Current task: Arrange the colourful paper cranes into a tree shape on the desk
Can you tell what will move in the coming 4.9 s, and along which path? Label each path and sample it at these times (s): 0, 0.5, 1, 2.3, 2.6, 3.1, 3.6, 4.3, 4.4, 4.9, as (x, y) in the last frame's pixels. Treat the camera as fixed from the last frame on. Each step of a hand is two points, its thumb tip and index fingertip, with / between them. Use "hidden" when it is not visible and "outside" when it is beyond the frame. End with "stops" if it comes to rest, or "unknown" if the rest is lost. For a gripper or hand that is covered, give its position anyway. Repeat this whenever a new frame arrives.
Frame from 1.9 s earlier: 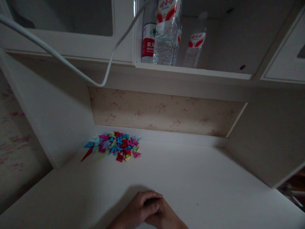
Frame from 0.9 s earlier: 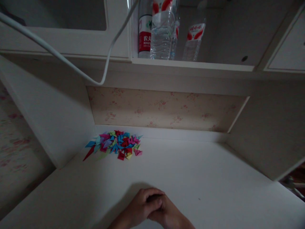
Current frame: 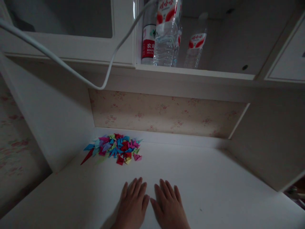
pink paper crane: (137, 157) (137, 157) (137, 157) (137, 157) (137, 157) (137, 157) (137, 157) (136, 156) (137, 156) (177, 150)

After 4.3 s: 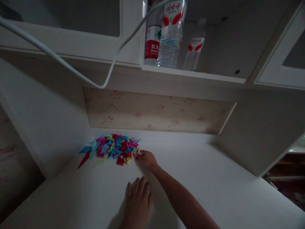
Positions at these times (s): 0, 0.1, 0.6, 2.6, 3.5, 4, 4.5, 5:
pink paper crane: (137, 156) (137, 156) (175, 147) (179, 145) (173, 143) stops
right hand: (139, 157)/(139, 153) (140, 157)/(139, 156) (175, 147)/(176, 145) (180, 158)/(178, 157) (170, 146)/(170, 143) (173, 148)/(172, 148) (172, 146)/(171, 144) (150, 154)/(147, 155)

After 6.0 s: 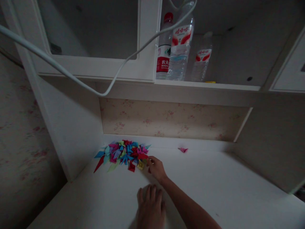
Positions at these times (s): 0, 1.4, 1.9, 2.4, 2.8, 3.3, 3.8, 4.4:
red paper crane: (143, 156) (193, 152) (191, 151) stops
left hand: (164, 201)/(162, 192) (194, 151)/(191, 148) (191, 149)/(188, 146) (193, 150)/(192, 151) (173, 186)/(167, 195) (163, 204)/(153, 214) (161, 202)/(153, 214) (161, 201)/(156, 214)
right hand: (147, 159)/(145, 160) (201, 178)/(194, 184) unknown

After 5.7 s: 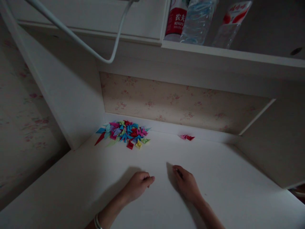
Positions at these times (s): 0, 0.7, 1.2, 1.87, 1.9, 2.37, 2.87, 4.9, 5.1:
yellow paper crane: (139, 144) (139, 143) (158, 147) (201, 142) (200, 142) (198, 140) stops
right hand: (175, 169)/(171, 168) (140, 152)/(138, 151) (163, 150)/(163, 148) (205, 143)/(204, 144) (204, 143)/(204, 144) (202, 140)/(201, 139) (205, 141)/(204, 139) (181, 140)/(180, 137) (180, 143)/(179, 142)

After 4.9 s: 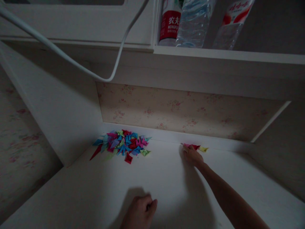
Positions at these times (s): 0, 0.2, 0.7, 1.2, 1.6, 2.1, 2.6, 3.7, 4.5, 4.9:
red paper crane: (128, 158) (128, 158) (128, 158) (128, 158) (128, 158) (129, 157) (141, 159) hidden (181, 145) (181, 145)
left hand: (157, 200)/(150, 215) (157, 200)/(151, 214) (158, 204)/(151, 219) (158, 208)/(150, 221) (145, 188)/(141, 198) (133, 163)/(131, 162) (137, 165)/(138, 160) unknown
right hand: (185, 151)/(184, 146) (185, 155)/(183, 153) (199, 194)/(203, 213) (199, 203)/(200, 218) (199, 203)/(199, 218) (198, 202)/(199, 217) (198, 201)/(198, 218) (194, 194)/(196, 212) stops

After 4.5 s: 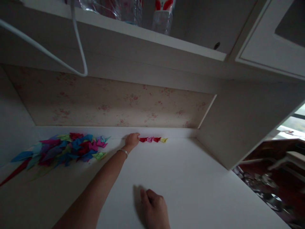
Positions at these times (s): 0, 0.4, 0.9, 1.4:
left hand: (141, 138)/(140, 135) (131, 145)/(133, 142) (93, 195)/(93, 194) (76, 218)/(65, 222)
right hand: (142, 189)/(143, 206) (142, 190)/(142, 207) (141, 196)/(143, 213) (137, 196)/(139, 211)

